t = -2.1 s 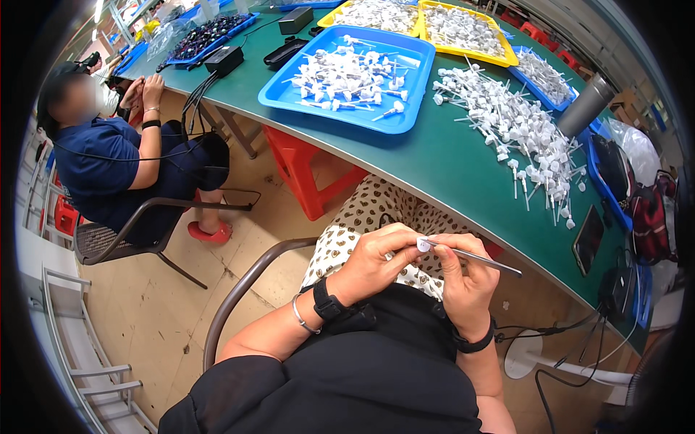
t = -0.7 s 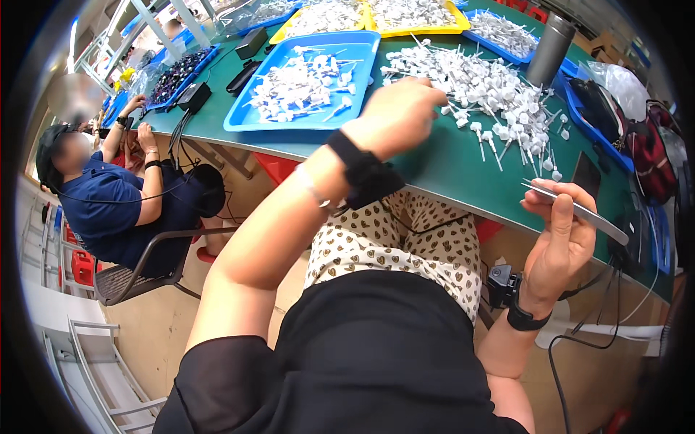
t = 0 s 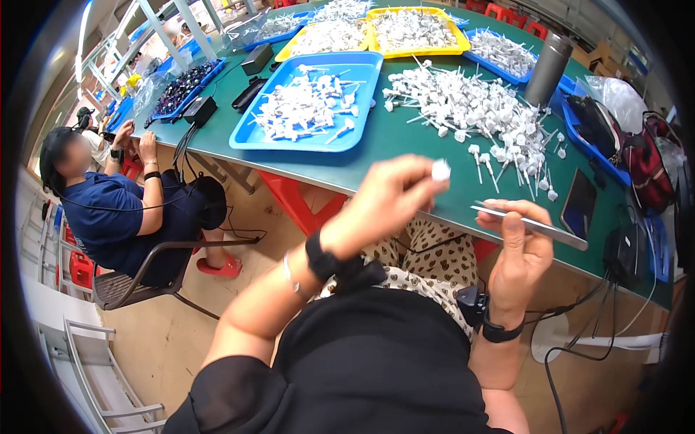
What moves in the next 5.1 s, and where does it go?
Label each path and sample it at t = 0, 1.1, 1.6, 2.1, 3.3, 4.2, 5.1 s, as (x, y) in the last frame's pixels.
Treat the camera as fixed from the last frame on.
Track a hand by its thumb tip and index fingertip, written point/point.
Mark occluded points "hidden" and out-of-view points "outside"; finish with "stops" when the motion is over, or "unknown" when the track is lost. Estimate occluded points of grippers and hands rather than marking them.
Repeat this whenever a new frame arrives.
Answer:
metal tweezers: (530, 225) (457, 244) stops
white plastic stemmed cap: (440, 170) (403, 244) stops
left hand: (441, 183)/(440, 180) (402, 251)/(406, 241) stops
right hand: (509, 215)/(507, 202) (417, 240)/(418, 233) (418, 238)/(419, 234) (419, 238)/(417, 234) (421, 238)/(421, 231) (417, 238)/(416, 235) (417, 239)/(417, 238)

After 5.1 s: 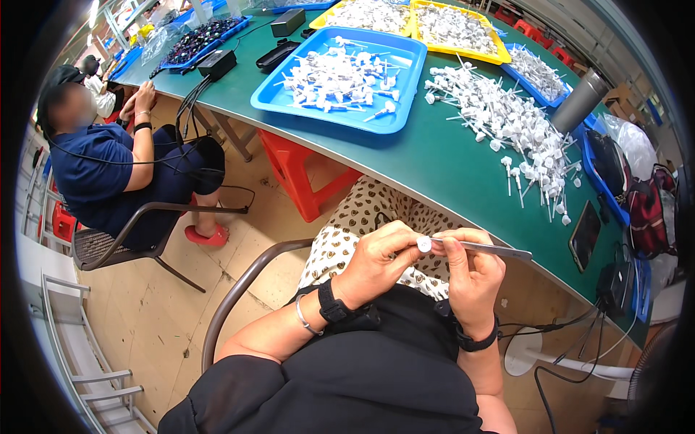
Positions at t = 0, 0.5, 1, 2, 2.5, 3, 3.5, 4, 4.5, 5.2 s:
metal tweezers: (481, 247) (486, 248) (478, 248) (473, 252) (491, 243) (531, 239) (583, 247) (587, 248) (510, 243) (492, 248)
white plastic stemmed cap: (424, 244) (423, 242) (423, 245) (421, 246) (418, 241) (411, 218) hidden hidden hidden hidden
white plastic stemmed cap: (506, 162) (506, 162) (506, 162) (506, 162) (506, 162) (506, 162) (506, 162) (480, 188) (444, 222) (432, 239)
left hand: (421, 249)/(427, 241) (422, 249)/(426, 243) (421, 252)/(425, 244) (422, 253)/(425, 244) (418, 246)/(426, 239) (409, 220)/(416, 217) (482, 159)/(480, 144) (476, 152)/(469, 148) (438, 238)/(443, 230) (423, 243)/(431, 234)
right hand: (446, 239)/(445, 238) (449, 240)/(449, 233) (440, 242)/(440, 237) (435, 243)/(438, 240) (461, 236)/(459, 229) (511, 229)/(510, 220) (578, 233)/(568, 223) (579, 234)/(572, 224) (487, 234)/(489, 224) (457, 237)/(456, 231)

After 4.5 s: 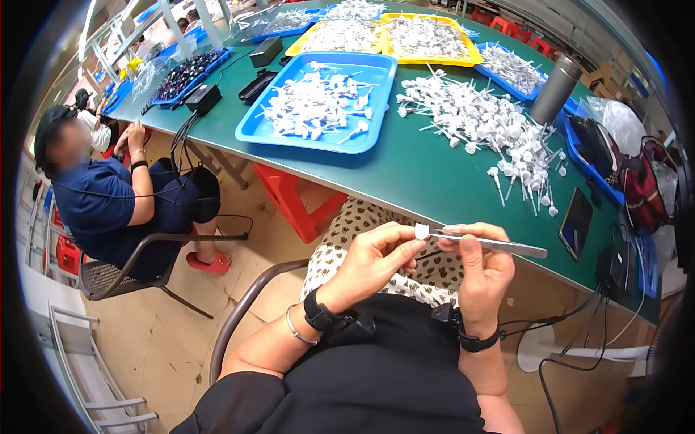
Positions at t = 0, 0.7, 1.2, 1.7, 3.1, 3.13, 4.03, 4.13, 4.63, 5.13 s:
metal tweezers: (489, 243) (471, 250) (470, 251) (466, 251) (469, 244) (469, 244) (473, 250) (471, 252) (467, 250) (465, 251)
white plastic stemmed cap: (421, 231) (413, 248) stops
left hand: (419, 247)/(425, 239) (406, 253)/(414, 244) (407, 257)/(414, 245) stops
right hand: (464, 238)/(465, 227) (436, 244)/(435, 237) (433, 244)/(434, 240) (429, 247)/(428, 245) (437, 241)/(432, 239) (437, 241)/(432, 239) (435, 245)/(436, 238) (432, 247)/(433, 240) (429, 244)/(429, 241) (426, 246)/(427, 244)

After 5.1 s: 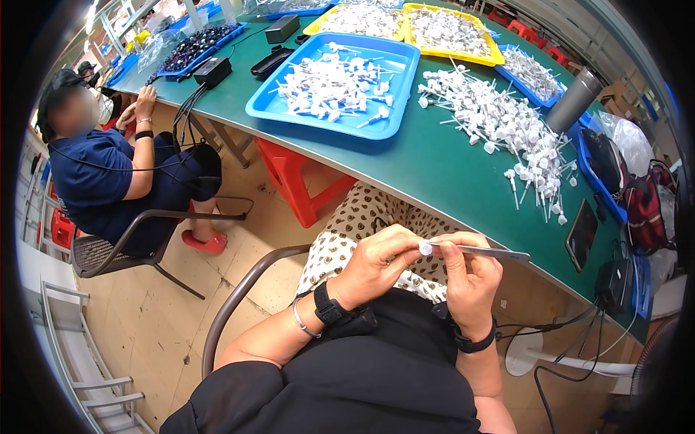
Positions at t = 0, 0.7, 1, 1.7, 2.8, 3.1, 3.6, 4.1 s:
metal tweezers: (480, 251) (472, 256) (495, 244) (567, 244) (502, 245) (488, 251) stops
white plastic stemmed cap: hidden hidden hidden hidden (421, 230) (424, 244) (423, 247) (422, 250)
left hand: (418, 253)/(425, 243) (418, 255)/(425, 245) (414, 250)/(423, 243) (442, 126)/(453, 121) (420, 243)/(429, 239) (417, 254)/(426, 249) stops
right hand: (442, 242)/(442, 240) (435, 248)/(438, 245) (464, 239)/(463, 233) (558, 232)/(549, 223) (476, 238)/(477, 228) (455, 244)/(454, 235) (449, 244)/(448, 239) (447, 244)/(445, 241)

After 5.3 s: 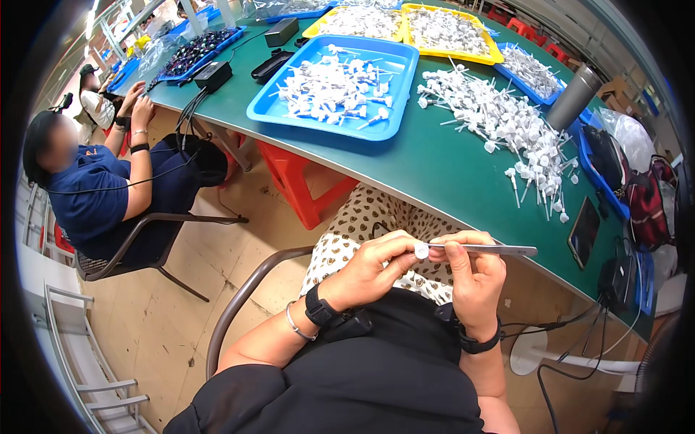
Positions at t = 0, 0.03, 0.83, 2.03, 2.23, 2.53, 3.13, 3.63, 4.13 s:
metal tweezers: (483, 248) (483, 249) (479, 248) (484, 251) (479, 251) (477, 249) (477, 248) (476, 249) (467, 255)
right hand: (448, 244)/(443, 241) (449, 244)/(442, 241) (443, 242)/(439, 241) (447, 245)/(445, 240) (440, 246)/(440, 242) (442, 244)/(441, 241) (442, 242)/(438, 242) (439, 243)/(435, 244) (433, 250)/(434, 245)

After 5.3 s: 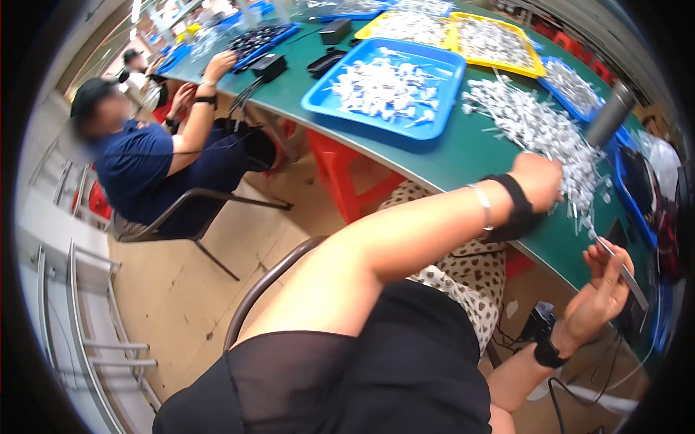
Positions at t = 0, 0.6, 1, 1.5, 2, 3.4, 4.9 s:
metal tweezers: (622, 270) (589, 251) (521, 242) (511, 250) (505, 255) stops
white plastic stemmed cap: hidden (530, 167) (463, 217) (455, 233) (451, 237) (451, 242) (451, 245)
left hand: (552, 195)/(542, 178) (527, 170)/(526, 152) (458, 230)/(466, 220) (452, 240)/(452, 232) (452, 243)/(457, 236) (449, 247)/(457, 240) (449, 249)/(455, 244)
right hand: (618, 257)/(610, 242) (581, 240)/(573, 230) (507, 234)/(501, 226) (483, 239)/(482, 229) (474, 243)/(475, 235) stops

